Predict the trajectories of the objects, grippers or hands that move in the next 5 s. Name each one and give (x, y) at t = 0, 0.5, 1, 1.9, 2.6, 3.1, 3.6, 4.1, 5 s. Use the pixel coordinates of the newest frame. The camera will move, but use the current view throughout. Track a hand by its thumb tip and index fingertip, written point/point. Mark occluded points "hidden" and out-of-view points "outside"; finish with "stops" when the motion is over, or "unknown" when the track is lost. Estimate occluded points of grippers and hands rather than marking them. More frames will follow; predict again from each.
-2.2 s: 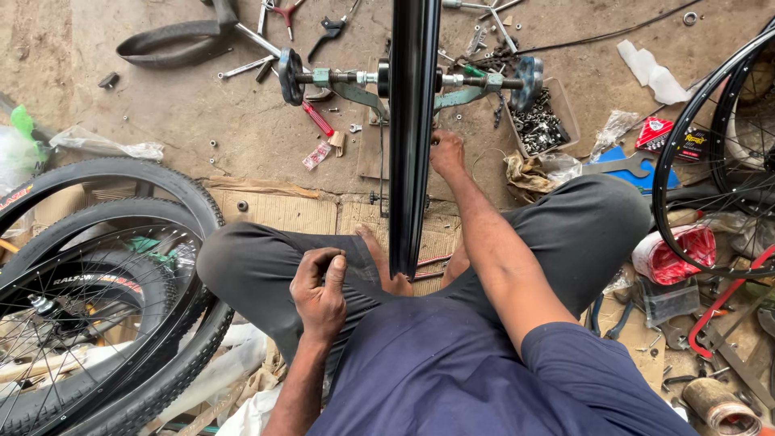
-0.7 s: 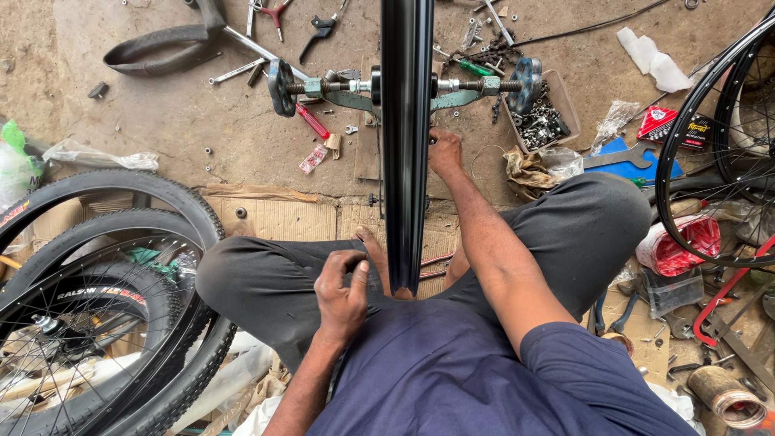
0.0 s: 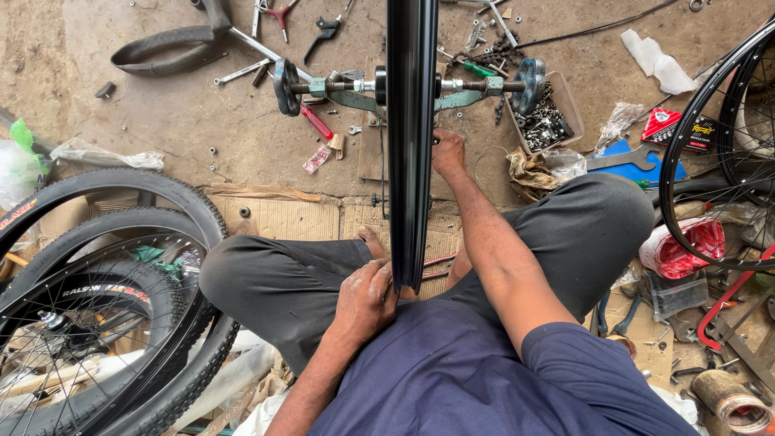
black spoked bicycle wheel without tire: (411, 88) (411, 88) (409, 88) (410, 91) (407, 91) (404, 90) (396, 93) (381, 91) (419, 106)
small silver spoke wrench: hidden hidden hidden hidden hidden hidden hidden (437, 160) (450, 189)
left hand: (394, 279)/(393, 261) (393, 280)/(394, 261) (394, 277)/(394, 262) (395, 277)/(394, 262) (394, 299)/(384, 277) (409, 283)/(397, 276) (400, 280)/(399, 274) (382, 248)/(383, 243) (410, 246)/(409, 218)
right hand: (422, 140)/(432, 134) (425, 141)/(432, 134) (421, 145)/(433, 134) (421, 142)/(429, 136) (421, 145)/(428, 141) (422, 148)/(431, 137) (422, 151)/(430, 140) (442, 165)/(434, 153) (457, 200)/(454, 180)

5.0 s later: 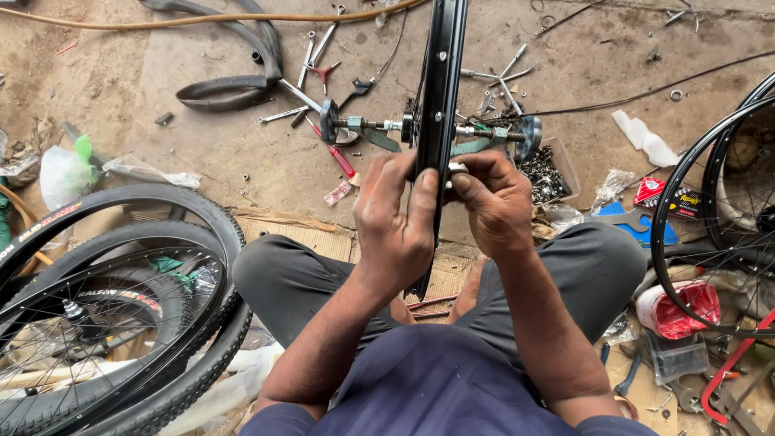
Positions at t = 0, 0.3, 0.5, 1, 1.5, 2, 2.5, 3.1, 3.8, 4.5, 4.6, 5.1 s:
black spoked bicycle wheel without tire: (434, 128) (431, 118) (430, 117) (428, 116) (432, 115) (440, 110) (441, 116) (439, 117) (441, 123) (452, 112) stops
small silver spoke wrench: (457, 168) (456, 131) hidden hidden hidden hidden hidden (437, 62) (446, 76) hidden hidden hidden
left hand: (426, 173)/(426, 153) (411, 129)/(426, 118) (400, 121)/(415, 106) (425, 104)/(420, 62) (426, 66)/(430, 35) (444, 64)/(430, 20) (441, 86)/(435, 53) (446, 174)/(430, 139) (445, 195)/(436, 168) (457, 124)/(439, 90) (452, 122)/(433, 89) (450, 137)/(428, 95)
right hand: (462, 176)/(460, 161) (450, 141)/(456, 128) (435, 133)/(437, 128) (461, 98)/(464, 94) (437, 88)/(435, 68) (472, 74)/(456, 55) (456, 97)/(466, 58) (449, 66)/(446, 52) (443, 76)/(463, 52) (469, 116)/(468, 104) (460, 110)/(455, 95) (465, 128)/(445, 90)

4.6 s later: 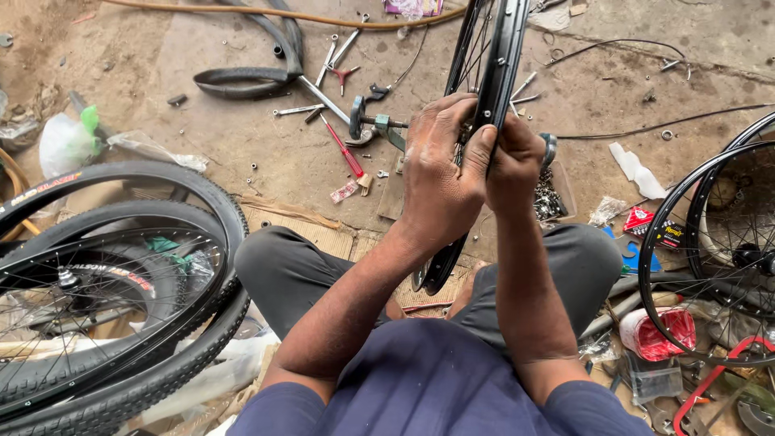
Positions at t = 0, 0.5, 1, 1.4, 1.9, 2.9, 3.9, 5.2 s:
black spoked bicycle wheel without tire: (475, 133) (473, 129) (476, 130) (477, 127) (479, 125) (479, 144) (458, 155) (458, 155)
small silver spoke wrench: hidden hidden (473, 120) (519, 110) (516, 111) (512, 111) hidden hidden
left hand: (487, 134)/(474, 102) (484, 147)/(470, 105) (472, 180)/(457, 141) (462, 171)/(466, 151) (479, 129)/(470, 93) (491, 113)/(485, 79) (393, 248)/(393, 247) (317, 185)/(315, 180)
right hand: (486, 129)/(482, 114) (494, 143)/(478, 106) (484, 118)/(494, 115) (513, 129)/(514, 125) (494, 134)/(475, 117) (524, 126)/(524, 116) (535, 317)/(541, 312) (481, 357)/(490, 343)

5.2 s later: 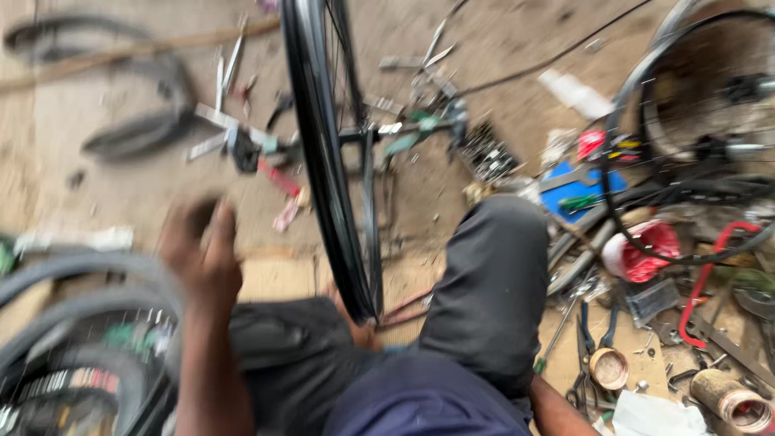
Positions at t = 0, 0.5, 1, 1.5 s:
left hand: (228, 209)/(226, 204) (311, 157)/(307, 153) (235, 144)/(241, 139) (283, 164)/(297, 157)
right hand: (480, 330)/(486, 314) (463, 338)/(471, 319) (456, 345)/(468, 320) (450, 353)/(464, 325)

